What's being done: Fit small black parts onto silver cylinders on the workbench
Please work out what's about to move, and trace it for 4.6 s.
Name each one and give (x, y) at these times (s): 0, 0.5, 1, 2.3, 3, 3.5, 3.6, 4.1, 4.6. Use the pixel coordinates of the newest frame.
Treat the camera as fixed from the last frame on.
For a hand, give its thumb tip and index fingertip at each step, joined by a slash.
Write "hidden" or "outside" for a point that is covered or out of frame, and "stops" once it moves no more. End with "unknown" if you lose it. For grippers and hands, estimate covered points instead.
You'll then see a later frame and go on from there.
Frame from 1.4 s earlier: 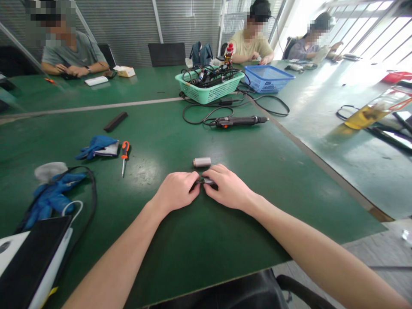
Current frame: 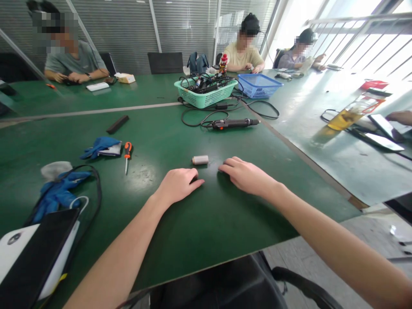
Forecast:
plain silver cylinder: (201, 160) (201, 160) (201, 160) (203, 175) stops
left hand: (202, 181)/(195, 181) (199, 182)/(193, 182) (197, 181)/(193, 182) (194, 177)/(192, 175) stops
right hand: (232, 173)/(220, 172) (282, 159)/(274, 153) (264, 156)/(260, 146) (200, 178)/(196, 172) stops

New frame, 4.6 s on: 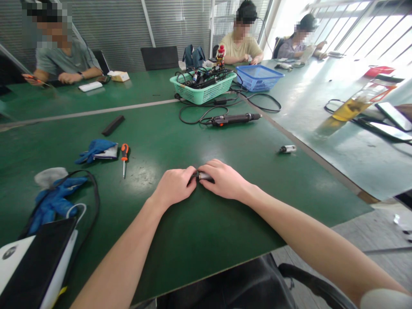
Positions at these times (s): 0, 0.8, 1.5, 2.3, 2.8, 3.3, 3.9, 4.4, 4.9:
silver cylinder with black tip: (288, 149) (288, 149) (288, 149) (288, 149) (288, 149) hidden hidden hidden (203, 175)
plain silver cylinder: (204, 176) (204, 176) (205, 176) (205, 175) hidden hidden hidden hidden (201, 166)
left hand: (194, 178)/(193, 177) (194, 179)/(194, 177) (195, 179)/(193, 179) (196, 179)/(194, 180) (199, 178)/(192, 176) (198, 178)/(192, 178) (197, 178)/(192, 178) (191, 178)/(190, 179) (190, 174)/(189, 169)

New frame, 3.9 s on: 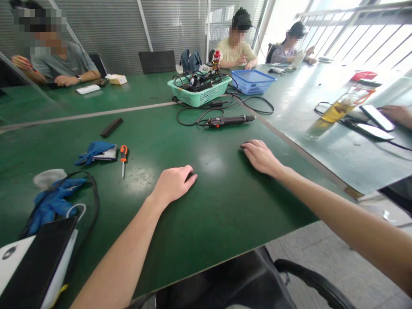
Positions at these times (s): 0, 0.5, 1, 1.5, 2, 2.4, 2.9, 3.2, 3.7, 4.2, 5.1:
silver cylinder with black tip: hidden hidden (199, 171) (203, 174) (201, 179) (200, 179) (201, 179) (201, 179) (204, 175) stops
left hand: (195, 176)/(190, 176) (189, 176)/(187, 177) (188, 172)/(187, 168) (191, 171)/(192, 163) (190, 171)/(193, 161) (192, 171)/(192, 162) (194, 172)/(192, 161) (193, 172)/(192, 160) (194, 175)/(193, 173) (195, 180)/(195, 180) (196, 180)/(196, 179)
right hand: (246, 150)/(239, 146) (192, 174)/(184, 170) (206, 172)/(199, 168) (204, 179)/(200, 176) (203, 186)/(197, 183) (203, 186)/(197, 183) (203, 186)/(199, 183) (203, 186)/(199, 183) (205, 181)/(201, 177) stops

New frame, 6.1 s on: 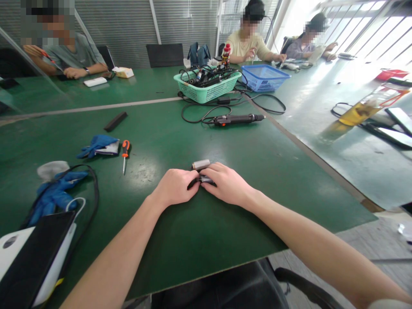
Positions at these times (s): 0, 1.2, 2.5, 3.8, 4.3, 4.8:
silver cylinder with black tip: (206, 179) (206, 179) (208, 179) hidden (289, 156) (297, 153)
right hand: (204, 184)/(200, 177) (205, 183)/(201, 177) (206, 183)/(201, 177) (210, 185)/(202, 182) (284, 155)/(277, 152) (291, 154)/(287, 143)

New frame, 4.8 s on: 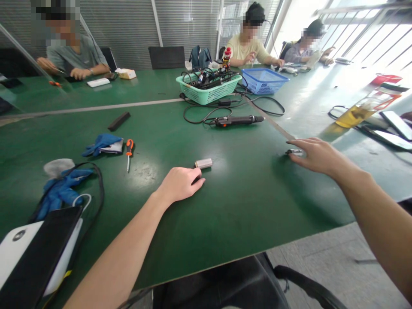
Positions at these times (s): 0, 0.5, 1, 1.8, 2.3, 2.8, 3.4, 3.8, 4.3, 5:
plain silver cylinder: (203, 163) (203, 165) (207, 172) stops
right hand: (290, 153)/(286, 142) (205, 171)/(198, 159) (209, 177)/(203, 171) stops

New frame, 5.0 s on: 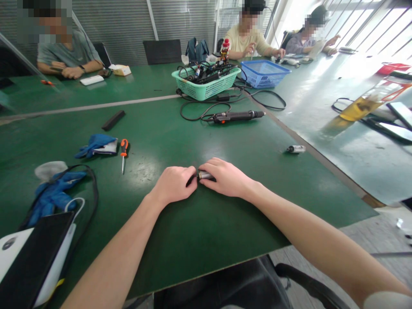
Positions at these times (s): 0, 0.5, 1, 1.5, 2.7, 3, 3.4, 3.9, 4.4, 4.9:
plain silver cylinder: (205, 175) (205, 175) (205, 175) (206, 175) (241, 146) (248, 140) (255, 142) (264, 145) (273, 147) (206, 166)
small black part: (192, 179) (192, 179) (191, 179) (192, 179) (193, 177) (192, 178) (191, 177) (190, 179) (189, 179) (185, 170)
left hand: (194, 179)/(192, 180) (194, 178)/(191, 181) (194, 179)/(191, 181) (195, 178)/(192, 180) (200, 180)/(194, 176) (196, 179)/(194, 178) (193, 179)/(193, 179) (192, 180)/(191, 180) (191, 180)/(190, 180) (187, 173)/(187, 162)
right hand: (202, 181)/(199, 174) (203, 180)/(200, 174) (203, 181)/(200, 174) (203, 180)/(200, 174) (219, 168)/(205, 169) (252, 143)/(240, 140) (275, 150)/(268, 142) (272, 151)/(265, 145) (273, 152)/(271, 143) (206, 171)/(207, 163)

